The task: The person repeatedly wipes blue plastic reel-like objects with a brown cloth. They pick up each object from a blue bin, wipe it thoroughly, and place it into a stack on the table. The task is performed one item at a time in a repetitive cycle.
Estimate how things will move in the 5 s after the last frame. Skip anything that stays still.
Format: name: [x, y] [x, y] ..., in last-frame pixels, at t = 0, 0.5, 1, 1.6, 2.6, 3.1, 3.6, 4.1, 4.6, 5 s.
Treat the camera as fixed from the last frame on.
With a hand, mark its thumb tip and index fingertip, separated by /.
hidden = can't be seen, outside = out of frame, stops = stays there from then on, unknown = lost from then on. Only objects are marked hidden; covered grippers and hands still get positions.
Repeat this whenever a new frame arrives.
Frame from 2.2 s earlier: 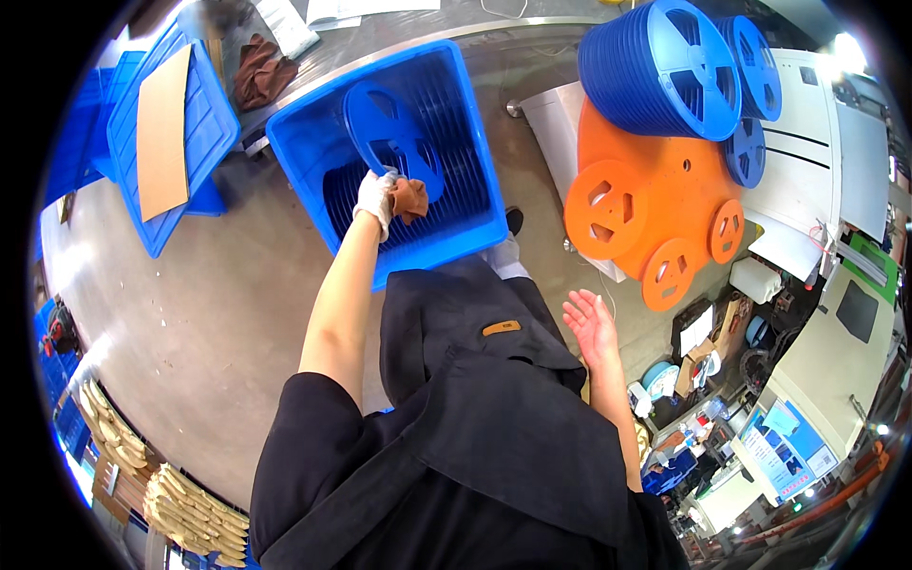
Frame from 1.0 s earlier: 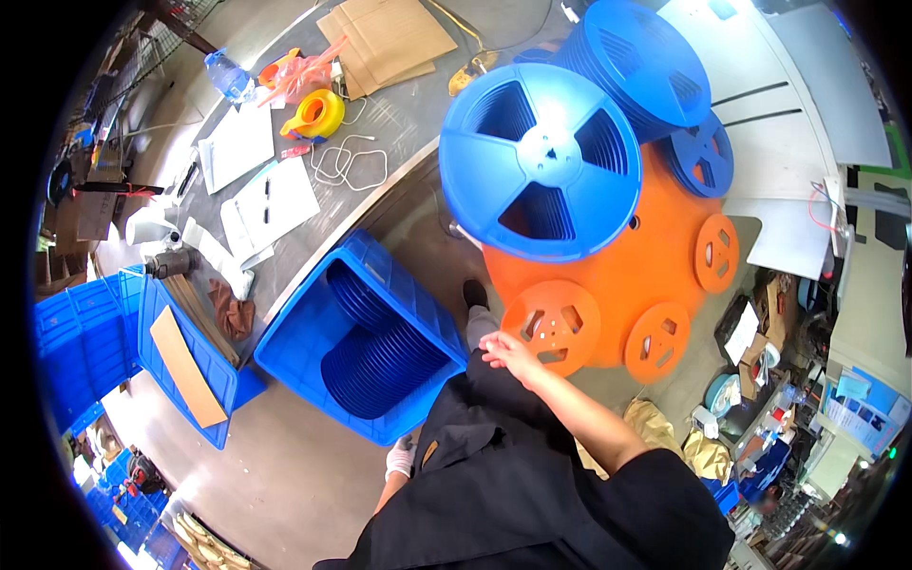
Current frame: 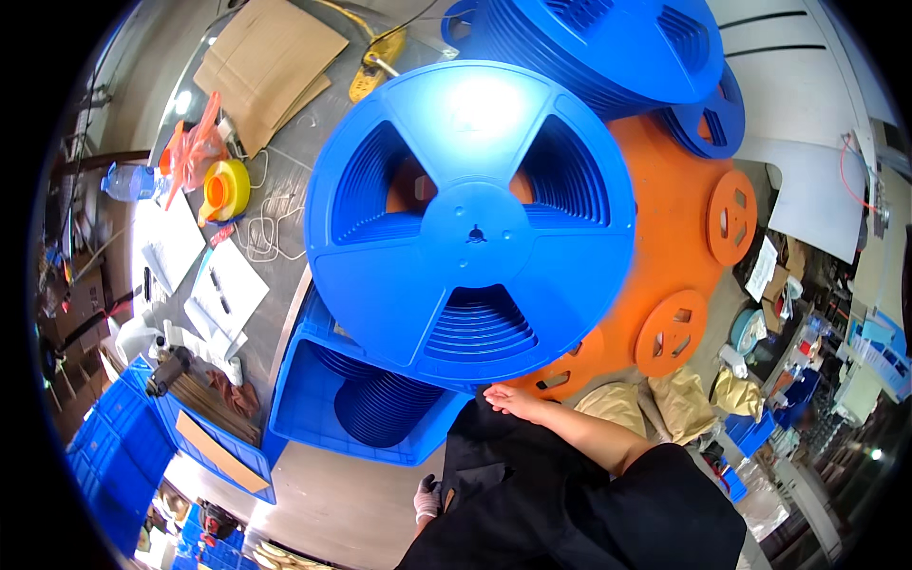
brown cloth: hidden hidden hidden hidden hidden hidden hidden outside [402, 538] [400, 546]
stack of blue reels: [472, 228] [472, 228] [472, 228] [472, 228] [511, 202] [533, 155] [631, 346] [455, 518] [484, 512] [483, 503]
blue plastic reel: [475, 232] [475, 232] [475, 232] [475, 232] [513, 216] [539, 167] [683, 388] [445, 526] [464, 517] [453, 529]
left hand: [439, 485]/[431, 475] [432, 484]/[425, 474] [444, 489]/[437, 480] [455, 487]/[447, 480] [450, 477]/[440, 470] [459, 483]/[449, 475] [410, 494]/[407, 486] outside [410, 536]/[394, 535] [440, 548]/[440, 545]
right hand: [486, 397]/[482, 396] [493, 389]/[488, 389] [495, 394]/[491, 394] [466, 420]/[471, 369] [477, 353]/[466, 299] [475, 297]/[465, 248] [504, 484]/[505, 440] outside outside outside

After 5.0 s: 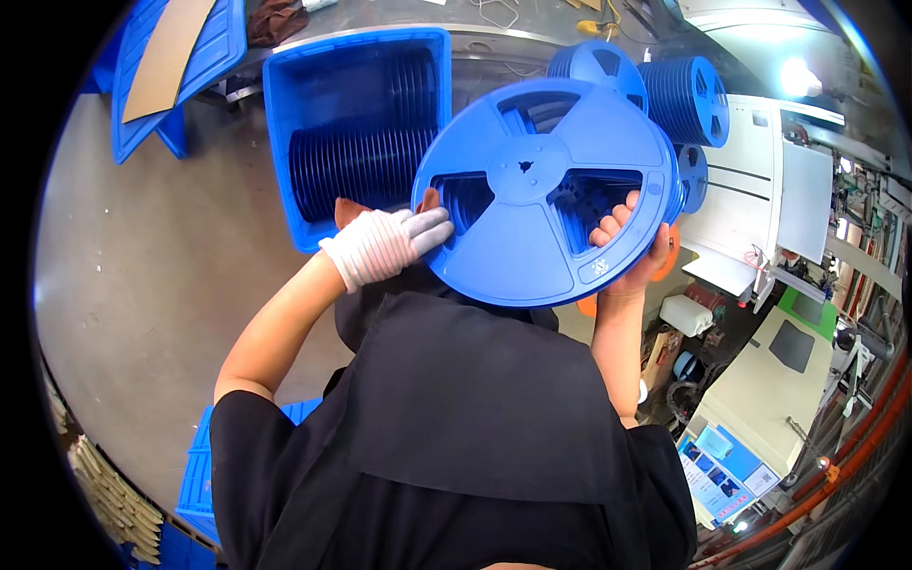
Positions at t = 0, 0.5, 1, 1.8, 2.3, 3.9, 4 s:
brown cloth: [351, 214] [321, 251] [338, 209] [387, 173] [412, 162] [375, 164] [377, 164]
stack of blue reels: [544, 195] [554, 196] [555, 200] [561, 209] [550, 194] [555, 212] [556, 212]
blue plastic reel: [533, 178] [367, 109] [334, 121] [384, 108] hidden hidden hidden
blue plastic reel: hidden [536, 177] [539, 179] [550, 187] [543, 176] [369, 97] [372, 97]
left hand: [409, 252]/[441, 227] [300, 192]/[317, 179] [326, 162]/[332, 156] [383, 149]/[377, 130] [436, 200]/[455, 194] [370, 130]/[371, 125] [372, 130]/[374, 125]
right hand: [669, 229]/[634, 202] [631, 215]/[608, 197] [631, 222]/[609, 205] [626, 240]/[609, 224] [636, 239]/[616, 225] [611, 227]/[591, 211] [611, 227]/[591, 212]

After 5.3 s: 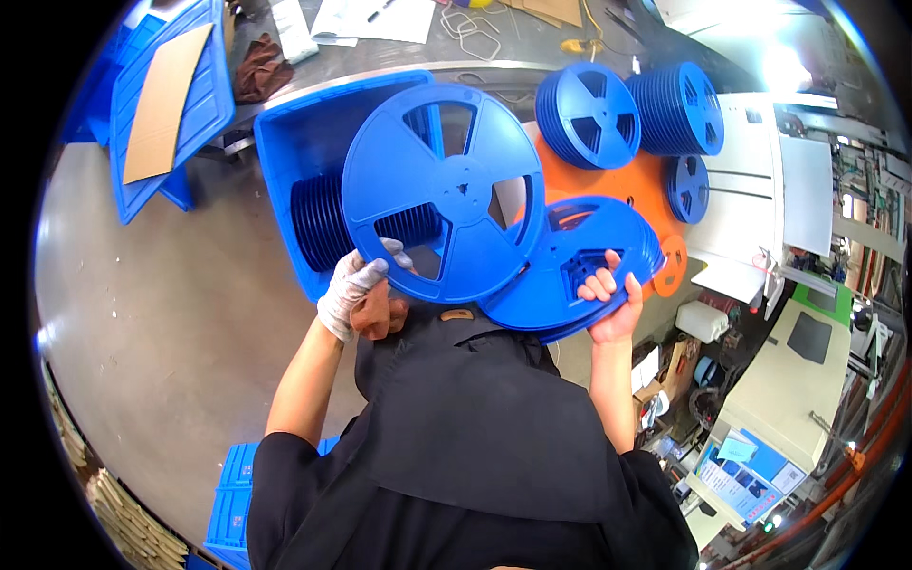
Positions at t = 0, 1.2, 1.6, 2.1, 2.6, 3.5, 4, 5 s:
brown cloth: [378, 312] [345, 246] [373, 232] [420, 221] [415, 257] [368, 321] [342, 248] [443, 229]
stack of blue reels: [573, 268] [572, 265] [573, 265] [581, 241] [564, 289] [566, 275] [567, 272] [588, 244]
blue plastic reel: [452, 191] [332, 173] [362, 169] hidden hidden hidden hidden hidden
blue plastic reel: [564, 256] [561, 255] [565, 255] [576, 236] [552, 256] [418, 191] [332, 176] hidden
blue plastic reel: hidden hidden hidden hidden hidden [556, 266] [558, 262] [578, 232]
left hand: [387, 263]/[399, 248] [336, 210]/[335, 201] [370, 201]/[363, 191] [458, 265]/[494, 255] [437, 292]/[458, 275] [353, 274]/[365, 256] [329, 213]/[330, 202] [470, 278]/[492, 263]
right hand: [632, 275]/[610, 250] [630, 290]/[612, 265] [629, 293]/[611, 268] [672, 312]/[658, 288] [669, 277]/[639, 240] [628, 285]/[604, 255] [620, 291]/[597, 263] [683, 306]/[667, 286]

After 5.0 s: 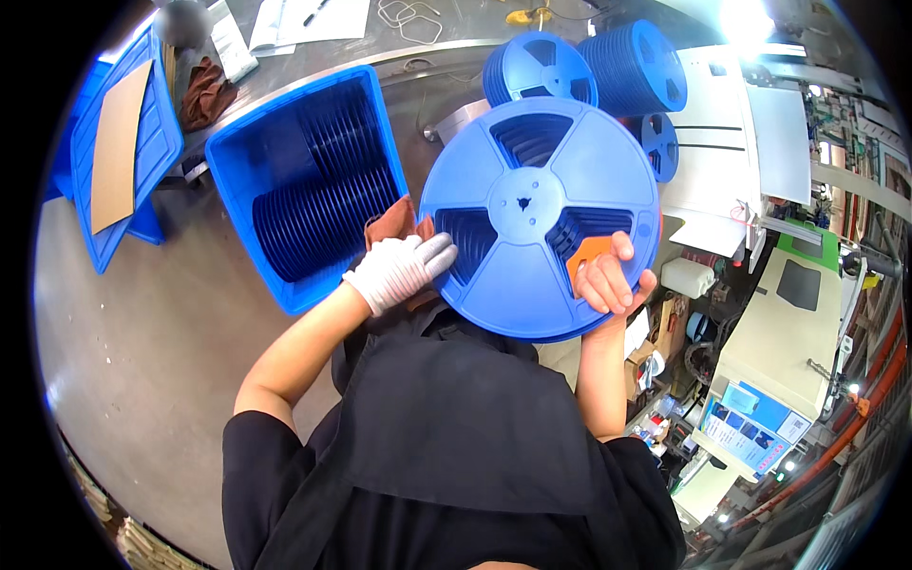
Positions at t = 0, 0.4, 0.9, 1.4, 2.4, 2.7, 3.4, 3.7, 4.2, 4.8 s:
brown cloth: [393, 224] [353, 245] [375, 226] [361, 246] [341, 276] [357, 318] [308, 300] [301, 242] [326, 243] [362, 231]
stack of blue reels: [539, 219] [521, 223] [494, 227] [495, 231] [496, 237] [521, 212] [512, 233] [517, 236] [521, 231] [494, 218]
blue plastic reel: [529, 208] [514, 218] [478, 221] [477, 226] [486, 212] [381, 187] [296, 195] [275, 184] [306, 183] hidden
left hand: [427, 269]/[448, 251] [400, 294]/[425, 273] [454, 141]/[452, 126] [393, 222]/[392, 198] [410, 287]/[428, 259] [356, 281]/[367, 264] [280, 258]/[285, 248] [287, 218]/[289, 213] [306, 222]/[295, 205] [382, 258]/[404, 238]
right hand: [650, 273]/[630, 254] [651, 290]/[628, 278] [590, 310]/[557, 302] [613, 295]/[588, 293] [618, 239]/[579, 224] [571, 198]/[540, 178] [569, 230]/[551, 228] [567, 240]/[551, 238] [575, 258]/[562, 250] [634, 245]/[594, 231]

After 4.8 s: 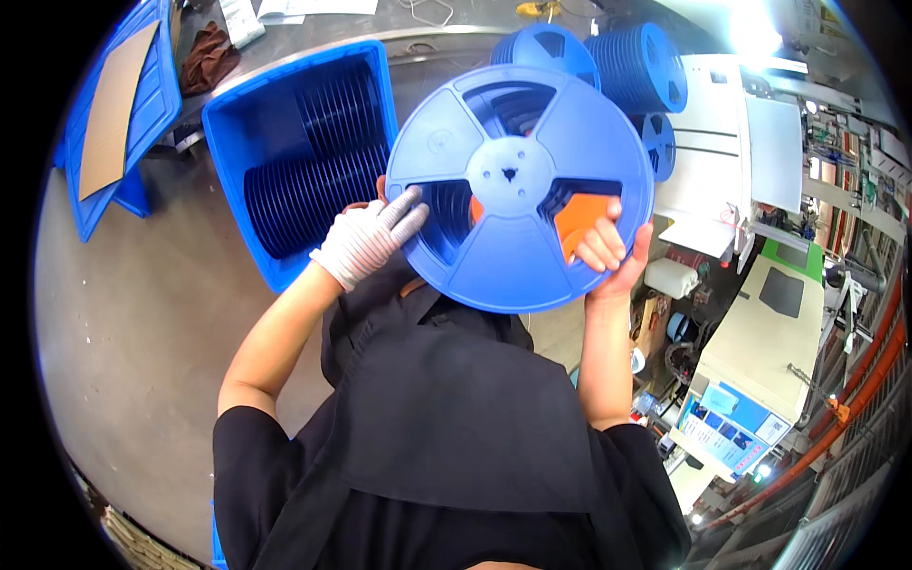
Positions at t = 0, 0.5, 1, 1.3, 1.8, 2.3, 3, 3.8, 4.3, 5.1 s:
brown cloth: [373, 199] [342, 290] [304, 288] [296, 290] [310, 220] [333, 230] [350, 232] [341, 291] [299, 234] [319, 223]
stack of blue reels: [519, 192] [549, 220] [538, 218] [540, 224] [540, 228] [550, 225] [538, 204] [539, 216] [532, 226] [533, 193]
blue plastic reel: [513, 180] [381, 167] [314, 169] [307, 166] [274, 157] [306, 156] hidden hidden hidden hidden
blue plastic reel: hidden [539, 214] [526, 212] [528, 219] [529, 222] [537, 219] [530, 192] [389, 156] [265, 175] hidden
blue plastic reel: hidden hidden hidden hidden hidden hidden hidden [531, 209] [522, 220] [532, 190]
left hand: [393, 230]/[418, 209] [335, 240]/[346, 231] [282, 252]/[290, 237] [278, 254]/[282, 240] [292, 194]/[293, 189] [325, 209]/[311, 186] [413, 257]/[437, 238] [328, 249]/[338, 234] [284, 212]/[282, 206] [381, 225]/[407, 195]
right hand: [653, 228]/[617, 212] [615, 214]/[582, 204] [605, 222]/[573, 214] [605, 229]/[574, 221] [597, 238]/[568, 231] [619, 245]/[587, 234] [666, 234]/[616, 197] [610, 209]/[579, 203] [595, 219]/[566, 215] [650, 249]/[618, 219]

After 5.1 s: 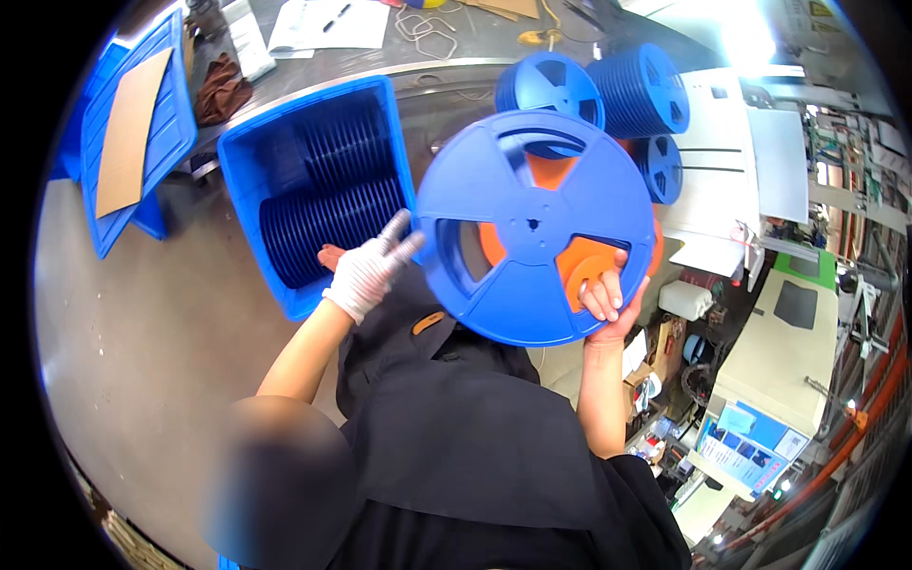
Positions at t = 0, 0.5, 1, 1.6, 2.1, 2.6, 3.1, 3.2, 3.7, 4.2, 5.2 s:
brown cloth: [331, 258] [345, 262] [394, 328] [394, 325] [329, 270] [432, 232] [329, 305] [309, 320] [367, 329] [312, 343] [325, 248]
stack of blue reels: [534, 228] [530, 231] [585, 236] [546, 246] [505, 247] [514, 250] [522, 252] [520, 246] [533, 210] [458, 274] [454, 241]
blue plastic reel: [533, 225] [529, 226] [440, 198] [414, 182] [482, 211] [483, 236] [505, 247] [505, 233] [386, 191] [326, 211] [304, 187]
left hand: [390, 260]/[413, 232] [404, 278]/[426, 262] [397, 292]/[402, 284] [395, 291]/[397, 284] [378, 285]/[395, 267] [538, 286]/[575, 274] [367, 255]/[365, 231] [389, 300]/[403, 269] [346, 285]/[356, 275] [292, 306]/[300, 297] [319, 223]/[307, 209]
right hand: [650, 278]/[617, 250] [663, 275]/[623, 238] [646, 246]/[606, 222] [610, 237]/[580, 236] [608, 260]/[585, 223] [611, 284]/[584, 250] [618, 281]/[595, 251] [621, 262]/[597, 233] [578, 197]/[544, 191] [470, 230]/[457, 250] [506, 255]/[485, 260]

